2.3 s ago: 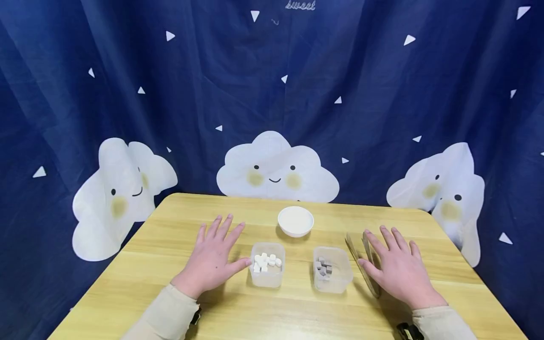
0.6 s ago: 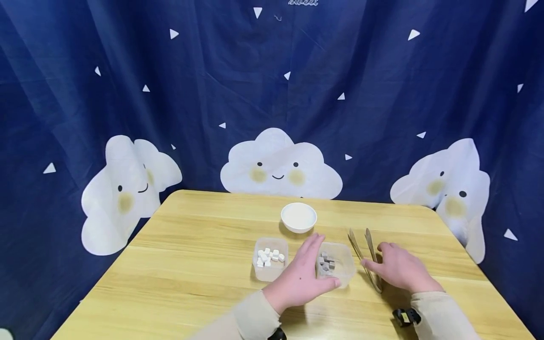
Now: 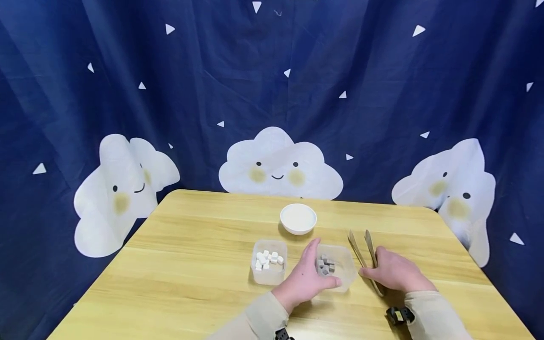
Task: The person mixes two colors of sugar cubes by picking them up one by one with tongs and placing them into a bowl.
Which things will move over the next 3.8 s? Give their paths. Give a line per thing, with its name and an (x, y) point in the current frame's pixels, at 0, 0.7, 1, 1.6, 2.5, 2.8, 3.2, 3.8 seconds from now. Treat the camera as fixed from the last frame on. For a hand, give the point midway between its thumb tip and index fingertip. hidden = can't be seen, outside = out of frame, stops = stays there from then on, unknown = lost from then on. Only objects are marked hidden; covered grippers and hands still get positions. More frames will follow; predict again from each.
metal tongs: (367, 262) (369, 243) (363, 227) (357, 250) (352, 250) (350, 250) (350, 251) (353, 238)
right hand: (368, 270) (371, 247) (367, 234) (362, 252) (357, 253) (354, 254) (353, 254) (358, 241)

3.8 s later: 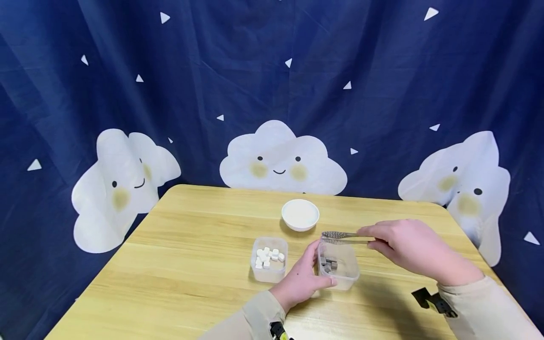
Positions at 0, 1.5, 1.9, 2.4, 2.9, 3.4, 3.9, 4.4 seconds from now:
metal tongs: (356, 238) (339, 221) (353, 232) (359, 246) (358, 253) (356, 258) stops
gray-brown sugar cube: (326, 237) (298, 218) stops
right hand: (361, 241) (344, 224) (358, 234) (368, 248) (363, 256) (361, 261) stops

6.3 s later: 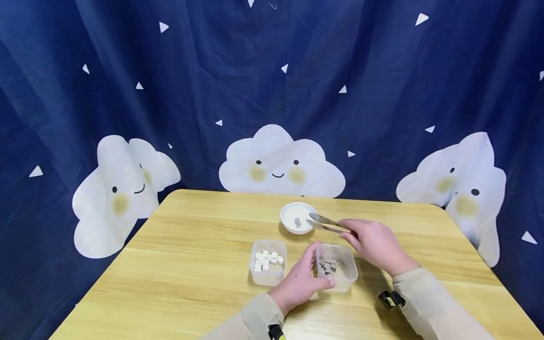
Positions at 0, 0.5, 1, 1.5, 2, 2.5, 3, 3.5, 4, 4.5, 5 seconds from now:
metal tongs: (336, 227) (342, 230) (360, 251) (352, 259) (349, 260) (347, 260) (349, 259) (345, 259) (344, 260) (346, 260) (353, 247)
right hand: (339, 230) (347, 235) (368, 255) (355, 261) (351, 265) (352, 268) (355, 266) (351, 266) (351, 265) (352, 265) (358, 250)

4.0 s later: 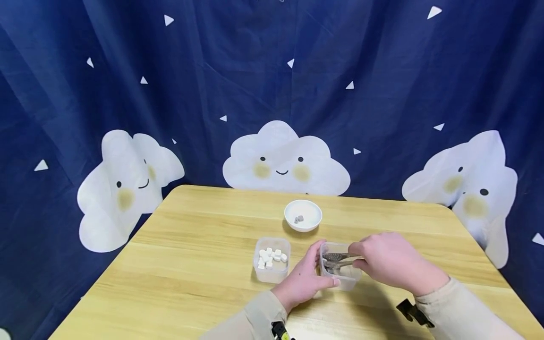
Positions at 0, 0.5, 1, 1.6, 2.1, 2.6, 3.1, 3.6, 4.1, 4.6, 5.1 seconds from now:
metal tongs: (349, 259) (351, 259) (359, 246) (343, 224) (340, 228) (343, 226) (357, 237) (362, 254) (358, 259) stops
gray-brown sugar cube: hidden hidden (328, 246) (315, 216) (313, 221) (301, 221) stops
right hand: (356, 265) (357, 264) (364, 250) (350, 228) (345, 234) (348, 231) (362, 239) (368, 254) (362, 262) stops

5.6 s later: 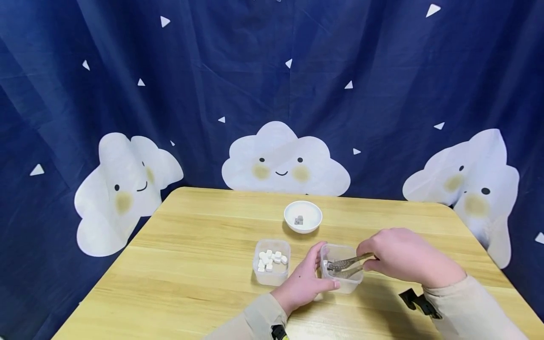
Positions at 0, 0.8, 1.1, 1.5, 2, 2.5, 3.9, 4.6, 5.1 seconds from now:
metal tongs: (357, 263) (354, 263) (354, 258) (351, 260) (351, 259) (350, 261) (340, 223) (342, 225) (361, 241)
gray-brown sugar cube: hidden hidden hidden hidden hidden hidden (313, 220) (301, 226) (301, 226)
right hand: (365, 268) (364, 268) (362, 262) (359, 263) (359, 264) (361, 266) (345, 229) (347, 229) (367, 243)

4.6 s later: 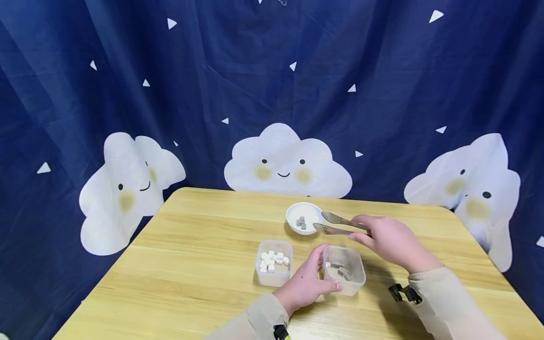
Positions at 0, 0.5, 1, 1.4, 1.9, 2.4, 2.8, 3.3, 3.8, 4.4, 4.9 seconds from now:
metal tongs: (344, 227) (364, 242) (361, 255) (357, 258) (354, 259) (359, 253) (360, 237) (346, 226) (342, 227) (344, 229) (349, 232)
gray-brown sugar cube: hidden hidden hidden hidden hidden (331, 256) (330, 236) (320, 221) (317, 223) (309, 227) (309, 227)
right hand: (350, 231) (369, 245) (366, 257) (362, 262) (360, 263) (366, 259) (368, 242) (353, 230) (347, 234) (348, 236) (354, 234)

